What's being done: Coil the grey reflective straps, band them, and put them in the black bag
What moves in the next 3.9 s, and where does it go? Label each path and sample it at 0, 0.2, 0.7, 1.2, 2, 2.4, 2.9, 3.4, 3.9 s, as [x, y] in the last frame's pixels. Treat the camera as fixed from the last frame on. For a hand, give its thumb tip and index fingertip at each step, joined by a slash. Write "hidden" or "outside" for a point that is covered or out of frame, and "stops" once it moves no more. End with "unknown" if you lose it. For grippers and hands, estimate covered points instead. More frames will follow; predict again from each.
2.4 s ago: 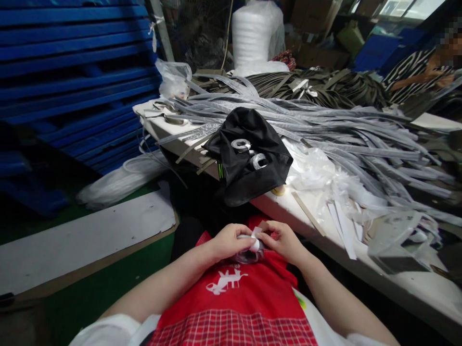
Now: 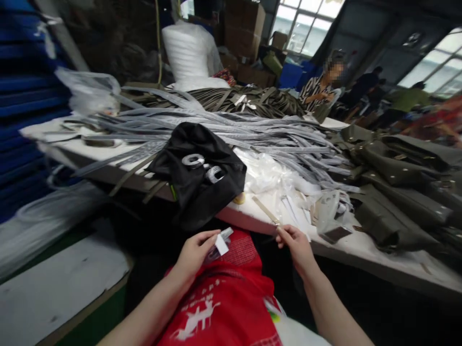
grey reflective strap: [219, 245] [213, 246] [206, 243] [211, 238] [208, 236] [207, 233] [202, 168] [207, 166] [207, 166]
white paper band: [222, 245] [216, 246] [206, 241] [214, 240] [211, 238] [208, 237] [200, 172] hidden hidden
left hand: [220, 237]/[219, 233] [215, 236]/[215, 232] [203, 235]/[204, 230] [213, 243]/[216, 233] [208, 244]/[201, 226] [205, 241]/[208, 231] [191, 249]/[191, 232] [189, 245]/[194, 238] [204, 241]/[207, 236]
right hand: [279, 231]/[278, 236] [228, 243]/[231, 250] [210, 249]/[215, 257] [210, 243]/[209, 245] [217, 243]/[209, 236] [211, 240]/[206, 235] [198, 182]/[204, 181] [229, 162]/[227, 162] [271, 189]/[270, 190]

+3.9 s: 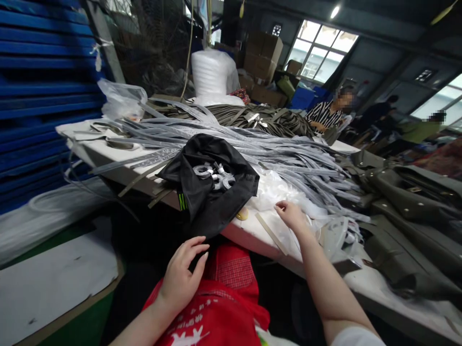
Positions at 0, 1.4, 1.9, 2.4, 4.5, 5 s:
grey reflective strap: hidden [324, 109] [144, 208] outside [164, 250] [173, 235]
right hand: [277, 207]/[276, 208] [316, 120]/[311, 125] unknown

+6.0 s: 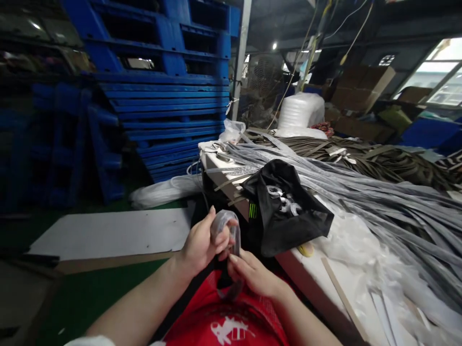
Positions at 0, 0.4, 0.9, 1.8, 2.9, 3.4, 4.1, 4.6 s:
grey reflective strap: [227, 231] [244, 232] [222, 210] [249, 277] [247, 298] [246, 300] [242, 303] [250, 305]
white and tan paper band: [345, 300] [345, 300] [345, 300] [345, 300] [343, 276] [284, 279] [251, 288] [256, 280]
left hand: [217, 208]/[238, 224] [239, 230]/[238, 251] [227, 208]/[232, 206] [257, 257]/[261, 250] [261, 278]/[256, 288] [258, 275]/[255, 285] [255, 276]/[254, 290] [260, 288]/[262, 299]
right hand: [230, 257]/[222, 273] [259, 239]/[256, 232] [227, 266]/[223, 278] [246, 279]/[252, 277] [349, 290]/[346, 292] [298, 292]/[304, 310] [251, 303]/[257, 303] [261, 280]/[262, 284]

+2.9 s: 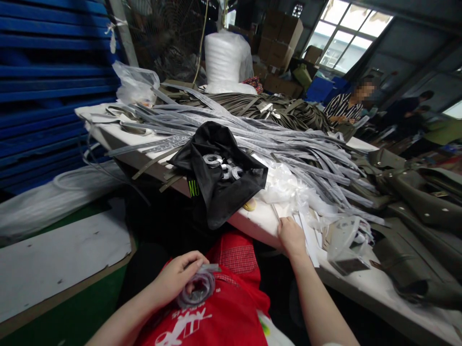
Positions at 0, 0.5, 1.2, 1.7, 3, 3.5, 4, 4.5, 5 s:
grey reflective strap: [196, 287] [199, 285] [196, 291] [203, 291] [204, 291] [203, 269] [219, 262] [219, 267] [217, 258]
white and tan paper band: [277, 215] [231, 248] [201, 274] [203, 265] [205, 266] [209, 259] [225, 260] [224, 262] [220, 257]
left hand: [208, 260]/[207, 268] [206, 256]/[207, 265] [203, 260]/[206, 271] [208, 271]/[213, 278] [210, 267]/[204, 261] [210, 250]/[211, 250] [229, 251]/[226, 247] [230, 256]/[226, 249] [222, 251]/[222, 247]
right hand: [281, 223]/[280, 225] [243, 255]/[250, 265] [203, 287]/[210, 282] [208, 262]/[211, 263] [203, 272]/[209, 266] [222, 270]/[204, 255] [370, 253]/[362, 257] [365, 270]/[358, 274] [350, 269]/[347, 276]

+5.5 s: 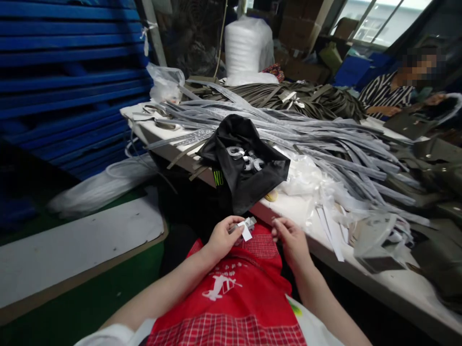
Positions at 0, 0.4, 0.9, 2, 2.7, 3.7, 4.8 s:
grey reflective strap: [242, 230] [233, 226] [238, 232] [249, 209] [243, 151] stops
grey reflective strap: hidden hidden hidden hidden hidden [267, 122] [204, 224]
white and tan paper band: [245, 232] [235, 226] [236, 228] [248, 211] hidden hidden hidden
left hand: [248, 227]/[246, 222] [235, 223]/[234, 219] [235, 227]/[239, 223] [232, 223]/[236, 210] [222, 217]/[222, 212] [216, 209]/[223, 208] [203, 243]/[203, 250]
right hand: [276, 220]/[273, 224] [240, 230]/[241, 238] [237, 233]/[246, 243] [245, 220]/[244, 215] [264, 180]/[262, 180] [270, 144]/[267, 148] [214, 179]/[209, 184]

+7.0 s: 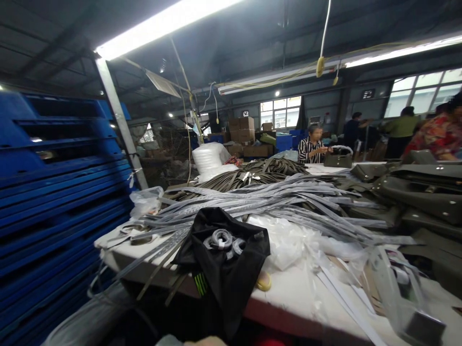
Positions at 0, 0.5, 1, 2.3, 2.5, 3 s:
grey reflective strap: hidden [186, 343] outside outside outside outside

